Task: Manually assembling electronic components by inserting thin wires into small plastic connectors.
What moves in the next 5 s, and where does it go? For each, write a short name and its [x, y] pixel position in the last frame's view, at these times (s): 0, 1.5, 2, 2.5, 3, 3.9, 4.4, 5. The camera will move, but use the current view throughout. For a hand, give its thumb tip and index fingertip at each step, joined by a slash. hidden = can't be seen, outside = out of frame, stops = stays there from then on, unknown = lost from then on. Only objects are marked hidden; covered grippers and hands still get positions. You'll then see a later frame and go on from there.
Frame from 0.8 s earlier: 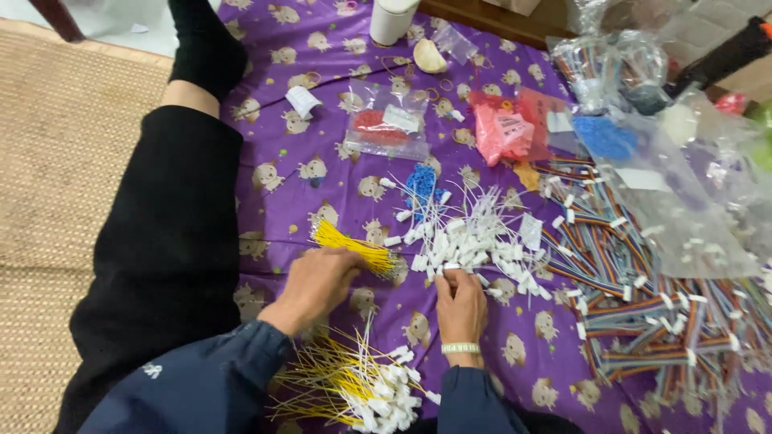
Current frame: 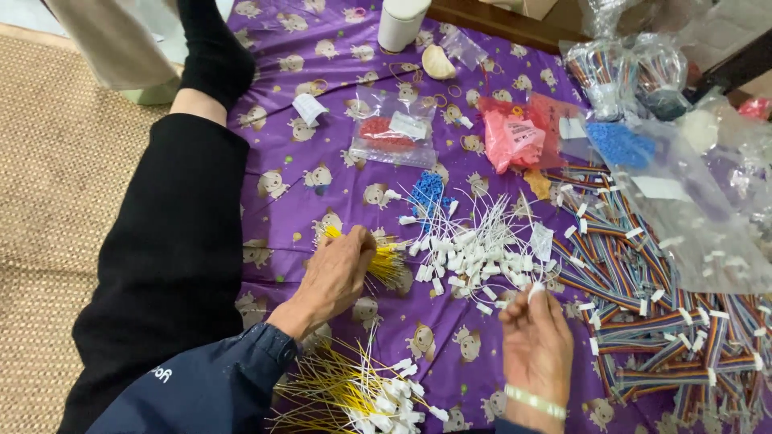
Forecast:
white connector with white wire: [537, 291] [428, 330] [424, 336] [423, 333] [420, 336] [417, 340] [441, 344] [388, 413]
small bunch of yellow wires: [376, 248] [390, 285] [391, 285] [392, 292] [393, 297] [404, 313] [381, 295] [376, 312]
single yellow wire: hidden [408, 317] [403, 318] [402, 317] [401, 321] [401, 333] [399, 321] hidden
left hand: [370, 254]/[370, 254] [396, 310]/[387, 313] [398, 308]/[381, 313] [396, 309]/[377, 312] [394, 313]/[379, 314] [400, 327]/[391, 329] [369, 288]/[381, 295] [357, 311]/[360, 316]
right hand: [539, 295]/[532, 286] [418, 343]/[428, 327] [414, 348]/[424, 332] [413, 344]/[423, 329] [408, 347]/[418, 333] [409, 351]/[418, 336] [434, 353]/[441, 341] [386, 423]/[392, 415]

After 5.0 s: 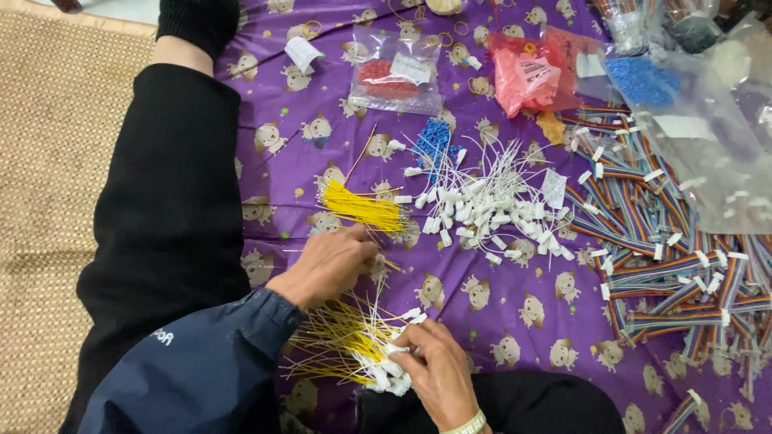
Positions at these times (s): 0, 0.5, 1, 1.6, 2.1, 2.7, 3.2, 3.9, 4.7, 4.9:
white connector with white wire: hidden [441, 241] [470, 242] [487, 267] [451, 275] [436, 273] [427, 276] [426, 276] [421, 278] [418, 279]
small bunch of yellow wires: [381, 258] [362, 238] [340, 237] [337, 224] [375, 246] [388, 247] stops
left hand: [362, 258]/[365, 263] [348, 253]/[350, 256] [326, 235]/[327, 245] [352, 251]/[347, 253] [372, 278]/[378, 275] [402, 273]/[402, 268] [395, 259]/[392, 261] [394, 261]/[387, 260] stops
right hand: [395, 358]/[401, 352] [442, 255]/[451, 248] [467, 254]/[473, 253] [491, 281]/[492, 276] [454, 288]/[457, 279] [437, 285]/[441, 273] [425, 289]/[435, 275] [423, 289]/[434, 275] [415, 290]/[429, 276] [410, 294]/[426, 280]

